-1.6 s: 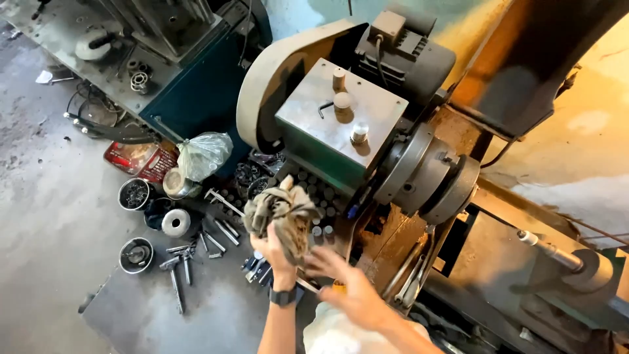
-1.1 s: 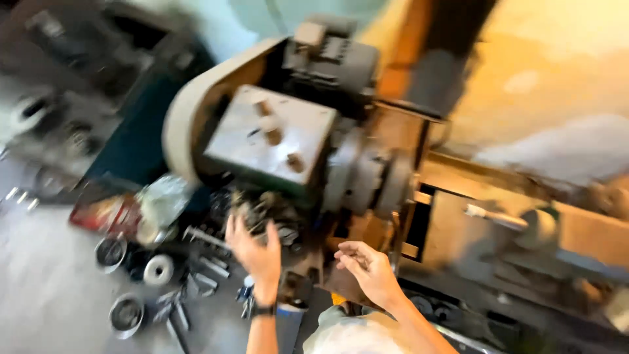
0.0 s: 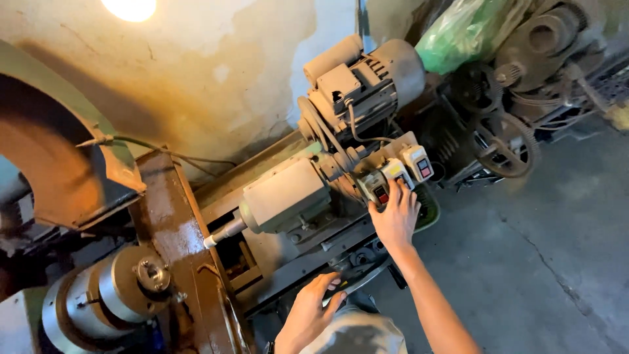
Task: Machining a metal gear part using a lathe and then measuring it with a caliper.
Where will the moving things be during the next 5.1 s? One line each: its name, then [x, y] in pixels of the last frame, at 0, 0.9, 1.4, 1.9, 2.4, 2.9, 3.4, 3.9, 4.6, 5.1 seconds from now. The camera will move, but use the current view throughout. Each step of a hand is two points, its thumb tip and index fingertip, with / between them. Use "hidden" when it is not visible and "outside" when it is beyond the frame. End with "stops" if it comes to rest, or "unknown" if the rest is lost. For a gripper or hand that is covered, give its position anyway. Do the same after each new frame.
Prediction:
strip of sandpaper: hidden [360, 216] [308, 272] [255, 291] [257, 295] [236, 302] [214, 321] [221, 318] [219, 267] [181, 270]
left hand: [344, 296]/[338, 278] [315, 307]/[311, 293] [292, 278]/[295, 267] [251, 315]/[242, 315] [251, 347]/[242, 337] outside outside outside outside/[117, 348] outside
right hand: [372, 203]/[391, 180] [364, 217]/[362, 210] [322, 270]/[316, 267] [272, 296]/[266, 293] [261, 293]/[262, 296] [253, 302]/[253, 299] [232, 324]/[233, 320] [235, 319]/[233, 315] [234, 269]/[227, 269] [193, 269]/[187, 264]

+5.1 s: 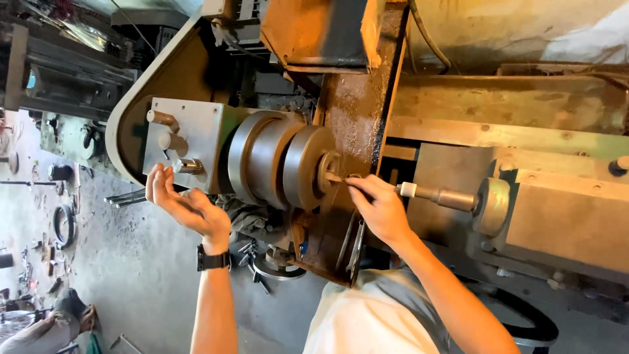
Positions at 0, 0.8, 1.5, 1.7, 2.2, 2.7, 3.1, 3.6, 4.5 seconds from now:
left hand: [188, 189]/[156, 173] [194, 164]/[163, 147] [196, 165]/[168, 148] [195, 166]/[168, 149] [195, 164]/[170, 149] [195, 164]/[170, 149] [198, 165]/[172, 150] [200, 164]/[175, 150] [202, 163]/[177, 151]
right hand: [354, 188]/[351, 179] [343, 190]/[329, 169] [341, 197]/[325, 174] [341, 196]/[326, 174] [340, 196]/[326, 174] [341, 196]/[327, 175] stops

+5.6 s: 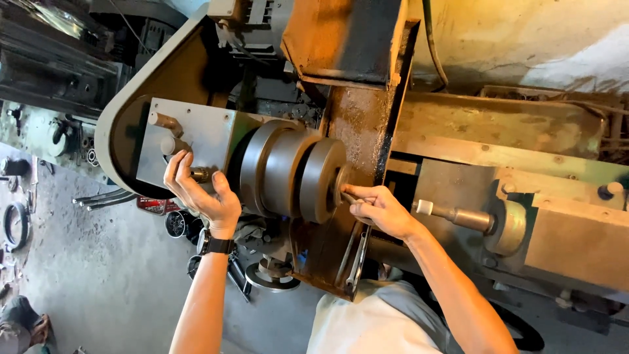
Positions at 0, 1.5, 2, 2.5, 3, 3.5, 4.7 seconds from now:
right hand: [353, 209]/[339, 189] [381, 216]/[370, 203] [385, 218]/[372, 214] [363, 203]/[355, 193] [353, 203]/[345, 187] [354, 212]/[338, 189] [355, 214]/[338, 192]

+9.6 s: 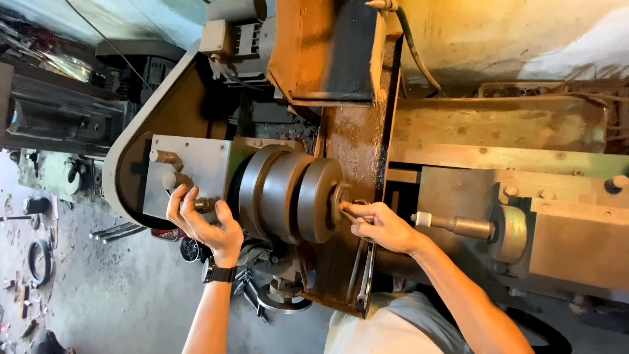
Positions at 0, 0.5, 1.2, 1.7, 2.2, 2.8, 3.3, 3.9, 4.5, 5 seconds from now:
strip of sandpaper: [349, 214] [350, 213] [422, 257] [422, 283] [446, 299] [437, 328] [367, 275] [338, 267] [219, 318] hidden
left hand: [217, 199]/[195, 190] [219, 199]/[196, 189] [339, 315]/[340, 303] [414, 291]/[427, 283] [435, 300]/[439, 291] [429, 329]/[431, 320] [327, 320]/[329, 311] [301, 321]/[301, 311] [230, 320]/[231, 316] [193, 295]/[196, 297]
right hand: [352, 229]/[335, 206] [353, 229]/[336, 208] [453, 288]/[440, 266] [465, 313]/[435, 291] outside [585, 327]/[592, 312] [404, 261]/[398, 249] [368, 251]/[368, 241] [213, 325]/[210, 315] unknown

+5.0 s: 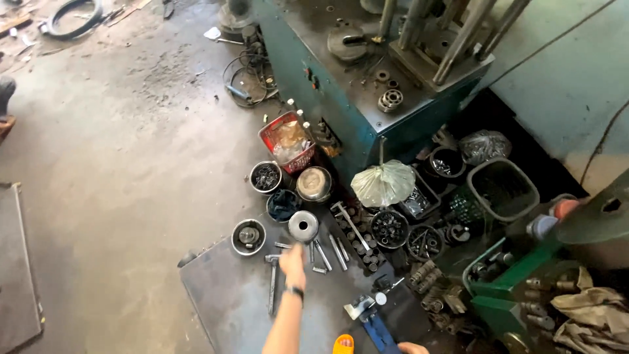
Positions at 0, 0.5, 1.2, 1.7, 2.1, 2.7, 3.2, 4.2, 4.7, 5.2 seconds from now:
dirty olive-grey cloth rag: [595, 317] [595, 317] [626, 327] outside outside outside outside outside outside outside
left hand: [299, 245]/[300, 248] [353, 236]/[356, 237] outside outside unknown

